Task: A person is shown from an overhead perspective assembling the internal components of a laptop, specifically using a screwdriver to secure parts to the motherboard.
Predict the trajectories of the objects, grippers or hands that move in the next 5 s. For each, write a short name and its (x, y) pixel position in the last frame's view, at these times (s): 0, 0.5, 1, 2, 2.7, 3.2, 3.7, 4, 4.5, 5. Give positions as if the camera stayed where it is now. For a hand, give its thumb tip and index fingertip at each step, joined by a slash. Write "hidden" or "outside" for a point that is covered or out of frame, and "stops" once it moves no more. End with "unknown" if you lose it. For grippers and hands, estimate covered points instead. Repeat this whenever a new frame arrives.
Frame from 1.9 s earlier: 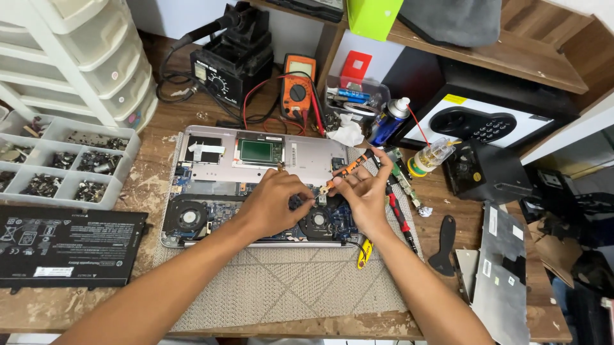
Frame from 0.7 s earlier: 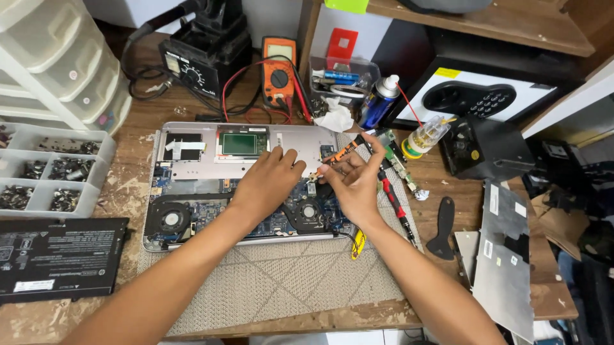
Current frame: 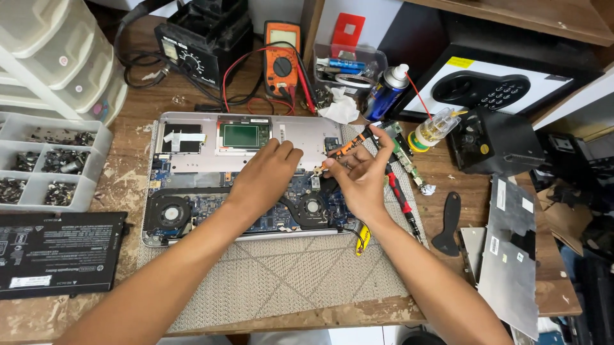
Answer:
orange and black precision screwdriver: (346, 149) (351, 163) (343, 173) (330, 177) (332, 176) (330, 178) (332, 176) stops
left hand: (284, 165)/(294, 158) (299, 195)/(302, 183) (311, 222)/(309, 196) (309, 211)/(312, 189) (310, 201)/(314, 191) (306, 199)/(314, 191) stops
right hand: (331, 162)/(371, 129) (331, 173)/(375, 143) (328, 183)/(362, 159) (328, 191)/(343, 164) (331, 190)/(345, 163) (321, 198)/(335, 165) (325, 191)/(341, 162) stops

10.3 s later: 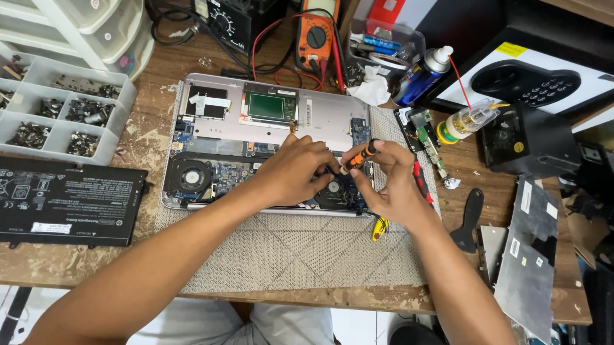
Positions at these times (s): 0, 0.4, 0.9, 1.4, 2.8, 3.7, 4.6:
right hand: (352, 172)/(374, 143) (356, 169)/(380, 139) (355, 169)/(377, 140) (353, 172)/(372, 137) (349, 174)/(368, 131) (351, 173)/(368, 134) (356, 169)/(373, 127)

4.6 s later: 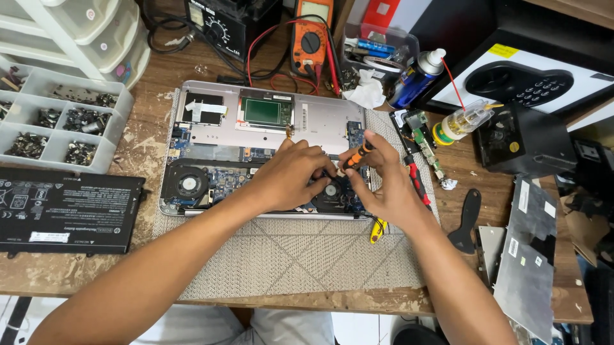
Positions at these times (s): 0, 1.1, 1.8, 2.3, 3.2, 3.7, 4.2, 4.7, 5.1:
orange and black precision screwdriver: (356, 158) (355, 163) (358, 158) (357, 162) (353, 163) (354, 164) (358, 160) (361, 157) (374, 146)
right hand: (353, 173)/(369, 131) (347, 175)/(363, 133) (352, 170)/(368, 131) (350, 173)/(366, 135) (346, 176)/(363, 134) (346, 175)/(365, 134) (351, 171)/(369, 130) (354, 169)/(377, 124) (360, 158)/(400, 110)

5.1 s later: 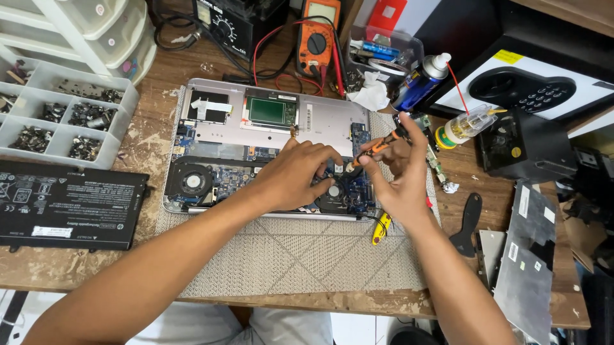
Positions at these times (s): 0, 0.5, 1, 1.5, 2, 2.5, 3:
left hand: (327, 183)/(335, 167) (332, 181)/(334, 170) (334, 177)/(335, 174) (335, 177)/(337, 171) (337, 177)/(340, 173) (330, 170)/(335, 167) (309, 150)/(314, 149)
right hand: (364, 160)/(405, 113) (371, 150)/(414, 109) stops

